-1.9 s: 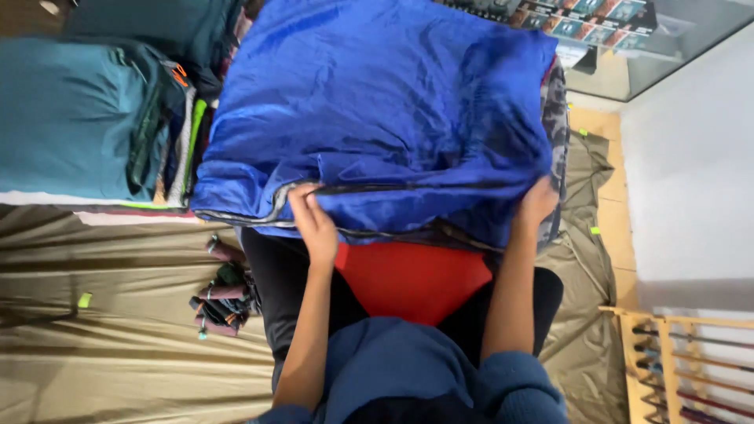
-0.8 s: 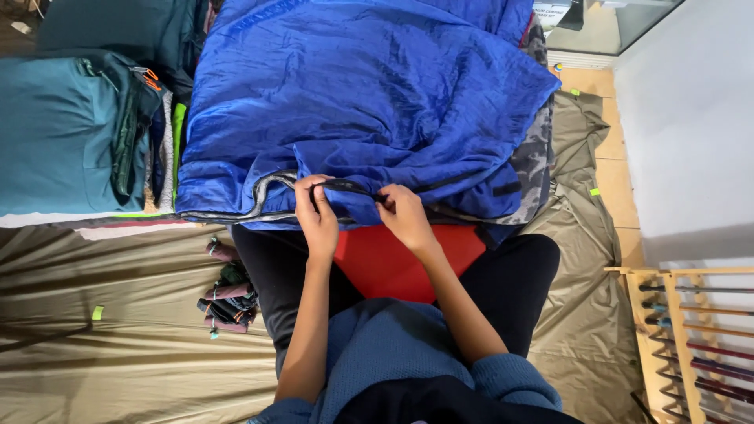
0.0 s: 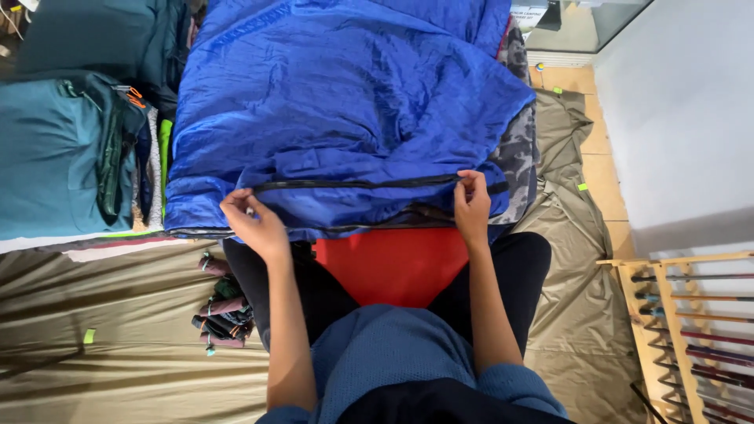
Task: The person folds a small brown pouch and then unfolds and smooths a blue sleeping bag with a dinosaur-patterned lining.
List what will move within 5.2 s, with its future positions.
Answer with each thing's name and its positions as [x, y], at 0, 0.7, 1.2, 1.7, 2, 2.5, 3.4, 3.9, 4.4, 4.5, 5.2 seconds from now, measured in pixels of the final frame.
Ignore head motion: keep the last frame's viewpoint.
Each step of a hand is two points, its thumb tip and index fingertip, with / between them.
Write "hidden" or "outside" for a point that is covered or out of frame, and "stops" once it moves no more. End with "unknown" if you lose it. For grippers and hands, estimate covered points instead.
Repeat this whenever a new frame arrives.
blue sleeping bag with dinosaur-patterned lining: [351, 115] [352, 117] [352, 118] [350, 115] [350, 109] [330, 117] [349, 113] [364, 115] [379, 120] [382, 132] [369, 152]
left hand: [247, 199]/[244, 193] [368, 190]/[369, 171] [255, 175]/[242, 169] [354, 191]/[305, 145] [338, 175]/[333, 127] [98, 204]/[84, 174] [242, 209]/[229, 187] [241, 227]/[244, 204] [209, 217]/[218, 193] [204, 233]/[220, 211] [372, 229]/[375, 212]
right hand: [461, 186]/[460, 174] [466, 176]/[468, 180] [476, 175]/[478, 183] [450, 186]/[458, 175] [448, 193]/[452, 180] [449, 194]/[450, 185] [459, 193]/[459, 186] [495, 197]/[527, 198] [584, 184]/[587, 183] [604, 206]/[606, 200] [513, 216]/[521, 217]

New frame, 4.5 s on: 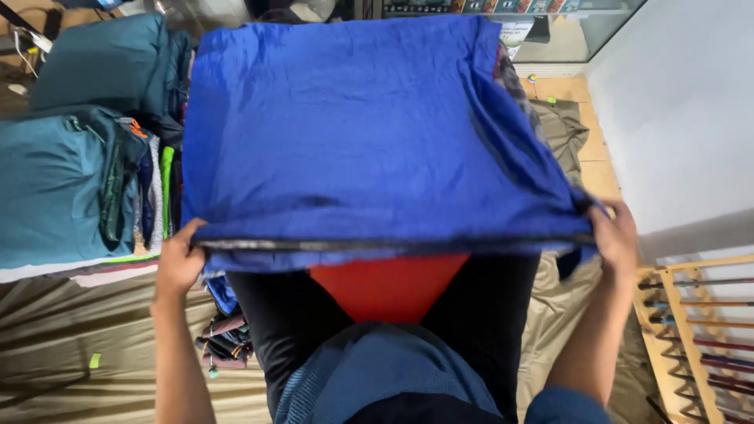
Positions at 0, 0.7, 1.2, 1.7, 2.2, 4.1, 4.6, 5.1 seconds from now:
blue sleeping bag with dinosaur-patterned lining: [365, 147] [354, 167] [371, 172] [374, 175] [377, 165] [343, 114] [348, 139] [357, 161]
left hand: [196, 252]/[212, 230] [361, 243]/[364, 225] [415, 283]/[424, 235] [369, 263]/[380, 229] [194, 274]/[185, 261] [214, 30]/[183, 6] [200, 169]/[183, 167] [202, 270]/[216, 274]
right hand: [591, 211]/[594, 205] [496, 224]/[508, 225] [598, 190]/[574, 190] [597, 125]/[580, 115] [600, 140]/[588, 136] [450, 39]/[459, 17] [480, 148]/[484, 130] [531, 223]/[528, 226]

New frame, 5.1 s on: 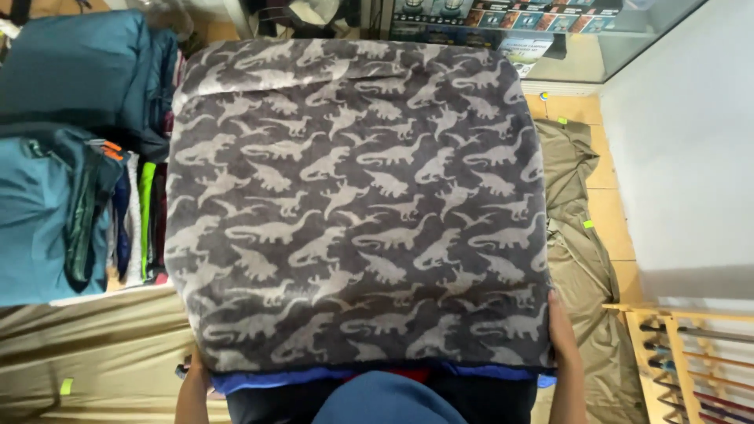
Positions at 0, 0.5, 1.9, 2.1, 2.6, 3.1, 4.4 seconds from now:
blue sleeping bag with dinosaur-patterned lining: [363, 206] [354, 159] [354, 182] [359, 179] [355, 174] [365, 177] [364, 170]
left hand: [186, 321]/[201, 320] [20, 134]/[28, 128] [218, 272]/[189, 265] [344, 240]/[347, 221] [301, 252]/[294, 229] [302, 255]/[294, 229] [323, 199]/[324, 181]
right hand: [554, 293]/[547, 289] [653, 161]/[650, 164] [510, 255]/[524, 247] [381, 249]/[387, 225] [532, 243]/[558, 246] [350, 222]/[348, 197] [517, 209]/[541, 194]

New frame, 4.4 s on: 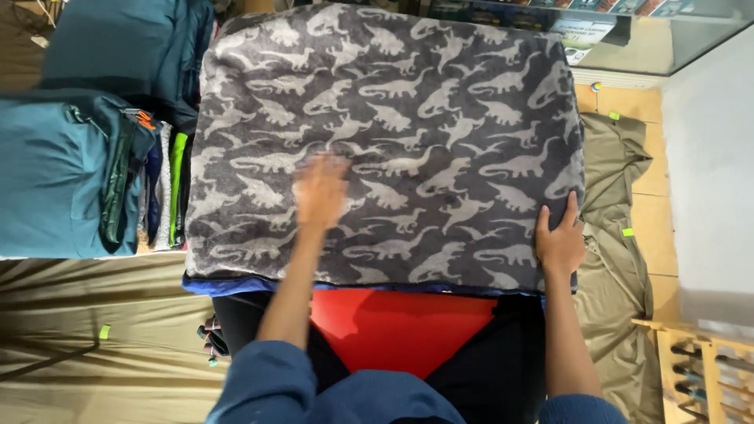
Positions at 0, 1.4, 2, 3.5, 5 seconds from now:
blue sleeping bag with dinosaur-patterned lining: [386, 153] [373, 214] [381, 201] [379, 192] [376, 210]
left hand: [343, 180]/[344, 161] [196, 347]/[203, 348] [367, 238]/[368, 215] [196, 164]/[187, 164] [285, 237]/[280, 220]
right hand: [546, 208]/[575, 194] [582, 349]/[590, 370] [397, 241]/[402, 217] [580, 179]/[586, 179] [482, 237]/[491, 227]

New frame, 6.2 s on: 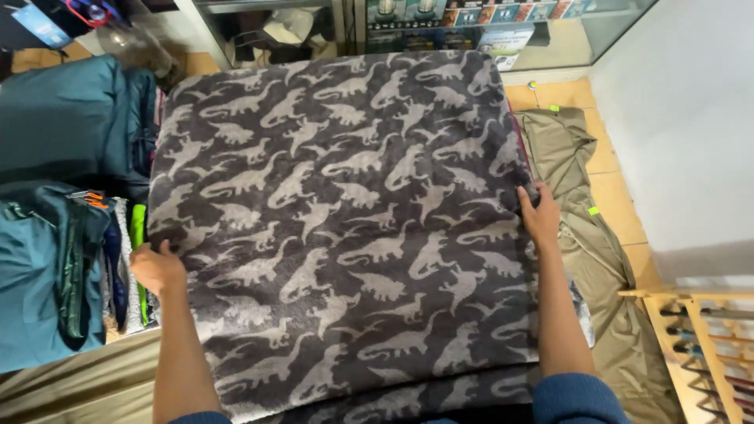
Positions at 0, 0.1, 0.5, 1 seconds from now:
blue sleeping bag with dinosaur-patterned lining: [351, 224] [350, 227] [355, 240] [356, 289]
left hand: [166, 241]/[150, 246] [159, 242]/[147, 244] [136, 241]/[134, 247] [21, 324]/[31, 331]
right hand: [521, 187]/[535, 185] [524, 188]/[531, 195] [565, 192]/[575, 215] [709, 248]/[683, 242]

